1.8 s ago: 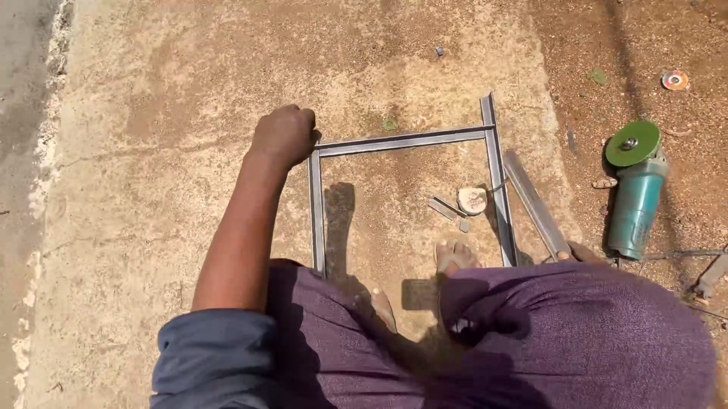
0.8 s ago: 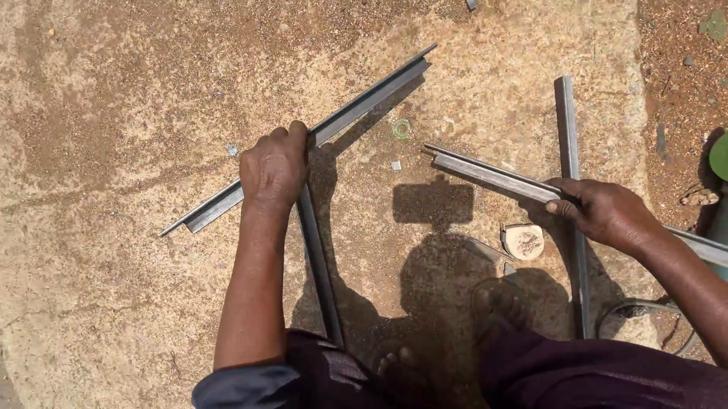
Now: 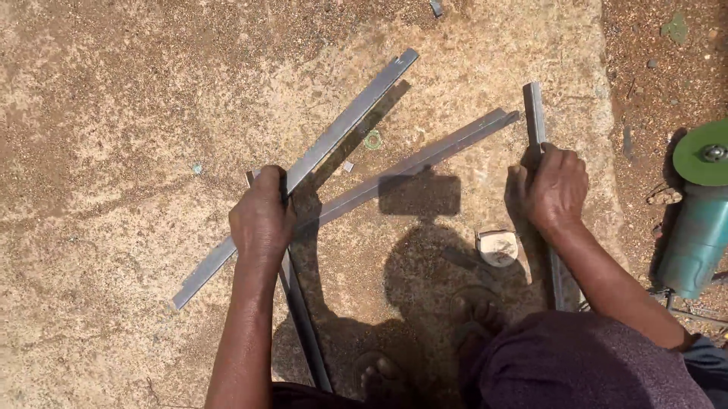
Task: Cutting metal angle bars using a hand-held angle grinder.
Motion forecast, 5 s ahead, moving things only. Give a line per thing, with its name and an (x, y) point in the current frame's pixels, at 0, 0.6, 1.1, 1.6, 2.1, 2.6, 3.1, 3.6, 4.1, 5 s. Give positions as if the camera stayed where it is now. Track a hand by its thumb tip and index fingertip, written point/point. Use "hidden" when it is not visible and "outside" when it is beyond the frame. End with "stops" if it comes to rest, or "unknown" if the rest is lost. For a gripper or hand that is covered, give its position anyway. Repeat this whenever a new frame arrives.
shiny notched steel angle bar: (296, 178) (394, 164) (393, 166) (406, 153) (407, 153) (417, 157) (445, 181) (571, 156) (567, 152) (565, 200)
dark notched steel angle bar: (404, 173) (404, 173) (392, 170) (403, 158) (402, 158) (414, 163) (441, 183) (580, 148) (560, 148) (570, 202)
plain grey steel angle bar: (548, 210) (618, 203) (580, 291) (615, 306) stops
left hand: (281, 193)/(277, 176) (398, 176)/(388, 154) (387, 175)/(392, 155) (390, 167)/(393, 148) (385, 174)/(388, 151) (395, 173)/(393, 160) (439, 196)/(425, 176) (532, 232)/(508, 166) (512, 221)/(497, 174) (532, 232)/(522, 183)
right hand: (507, 169)/(534, 144) (609, 184)/(629, 190) (597, 292)/(611, 288) unknown

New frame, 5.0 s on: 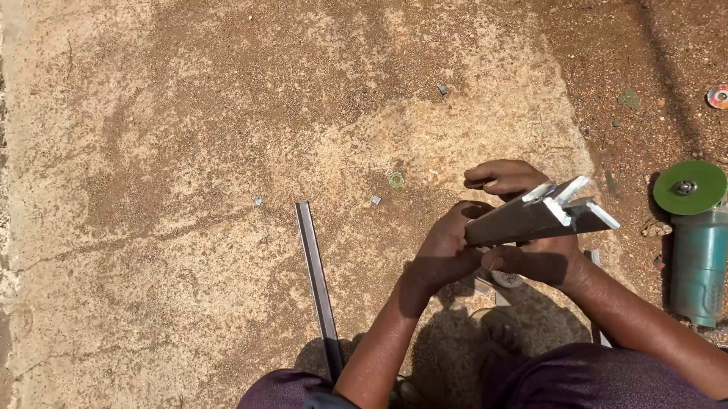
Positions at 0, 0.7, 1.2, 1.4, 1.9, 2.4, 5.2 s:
shiny notched steel angle bar: (523, 225) (508, 237) (493, 235) (498, 229) (530, 202) (470, 196) (468, 322)
dark notched steel angle bar: (514, 216) (498, 228) (485, 227) (489, 219) (525, 196) (469, 191) (466, 320)
teal angle grinder with green disc: (697, 250) (697, 250) (697, 250) (697, 250) (697, 250) (697, 250) outside
left hand: (501, 252)/(491, 215) (481, 226)/(484, 213) (482, 229)/(467, 200) (474, 234)/(467, 219) (492, 235)/(481, 213) (443, 211)/(442, 205) (687, 340)/(672, 261)
right hand: (483, 260)/(489, 182) (452, 241)/(455, 213) (445, 245)/(455, 234) (439, 242)/(451, 245) (487, 215)/(502, 217) (503, 181)/(504, 186) outside

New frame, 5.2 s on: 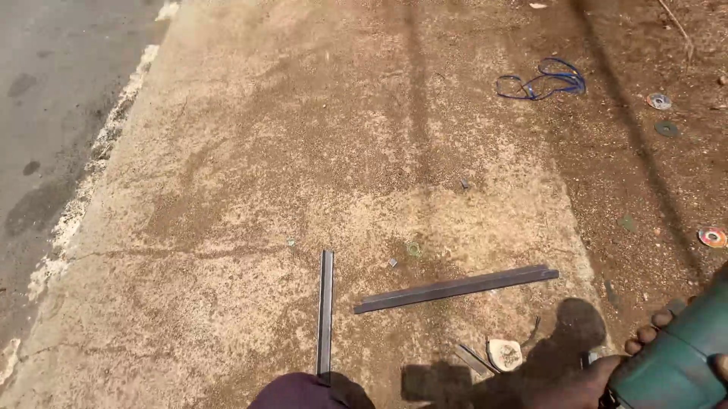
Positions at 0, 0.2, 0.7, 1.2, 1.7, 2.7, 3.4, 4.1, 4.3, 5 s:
shiny notched steel angle bar: (455, 291) (455, 291) (459, 271) (455, 271) (453, 273) (441, 252) (426, 231) stops
dark notched steel angle bar: (455, 285) (455, 285) (458, 267) (453, 269) (450, 273) (446, 284) (451, 288) (490, 273) (482, 274) (501, 281)
teal angle grinder with green disc: (688, 347) (687, 312) (635, 332) (618, 333) (624, 331) (627, 335) (640, 349) outside outside outside
left hand: (633, 405)/(628, 342) (632, 406)/(621, 345) (455, 290)/(451, 275) (423, 285)/(428, 274) (416, 289)/(424, 275) (415, 267)/(427, 246) (423, 293)/(426, 277) (467, 277)/(473, 267) (467, 279)/(474, 266) (468, 291)/(471, 278)
right hand: (715, 329)/(684, 304) (682, 332)/(663, 304) (625, 362)/(653, 336) (612, 359)/(630, 331) (617, 357)/(639, 330) (619, 364)/(638, 331) (630, 373)/(649, 343) outside outside (717, 395)/outside

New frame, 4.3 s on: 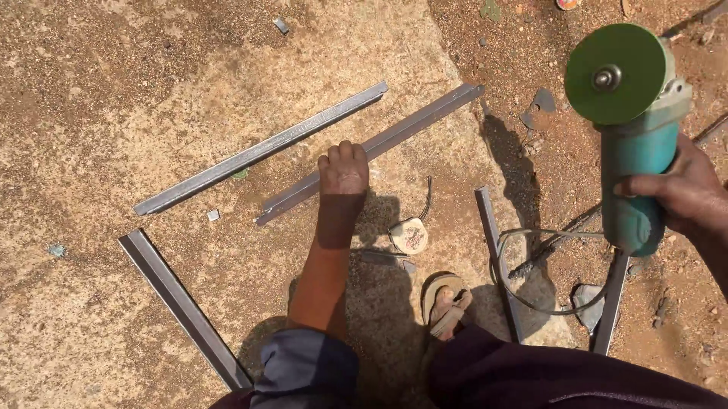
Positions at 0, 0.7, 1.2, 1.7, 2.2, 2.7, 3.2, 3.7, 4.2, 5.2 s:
dark notched steel angle bar: (370, 151) (391, 150) (371, 151) (372, 159) (370, 158) (366, 148) (371, 145) (367, 139) (364, 131) (360, 142)
teal angle grinder with green disc: (637, 148) (605, 145) (573, 140) (553, 140) (553, 142) (554, 130) (549, 130) (555, 125) (555, 117) (550, 124)
left hand: (357, 165)/(357, 147) (364, 179)/(361, 163) (361, 170)/(357, 141) (374, 168)/(373, 138) (372, 166)/(367, 136) (369, 152)/(363, 123) (372, 156)/(368, 127) (377, 144)/(369, 121) (376, 141)/(366, 116) (365, 150)/(366, 119)
right hand: (623, 190)/(634, 150) (593, 164)/(611, 120) (564, 160)/(574, 121) (544, 162)/(558, 122) (546, 163)/(562, 122) (545, 153)/(561, 112) (541, 151)/(557, 110) (546, 147)/(563, 101) (545, 138)/(562, 95) (542, 144)/(555, 97)

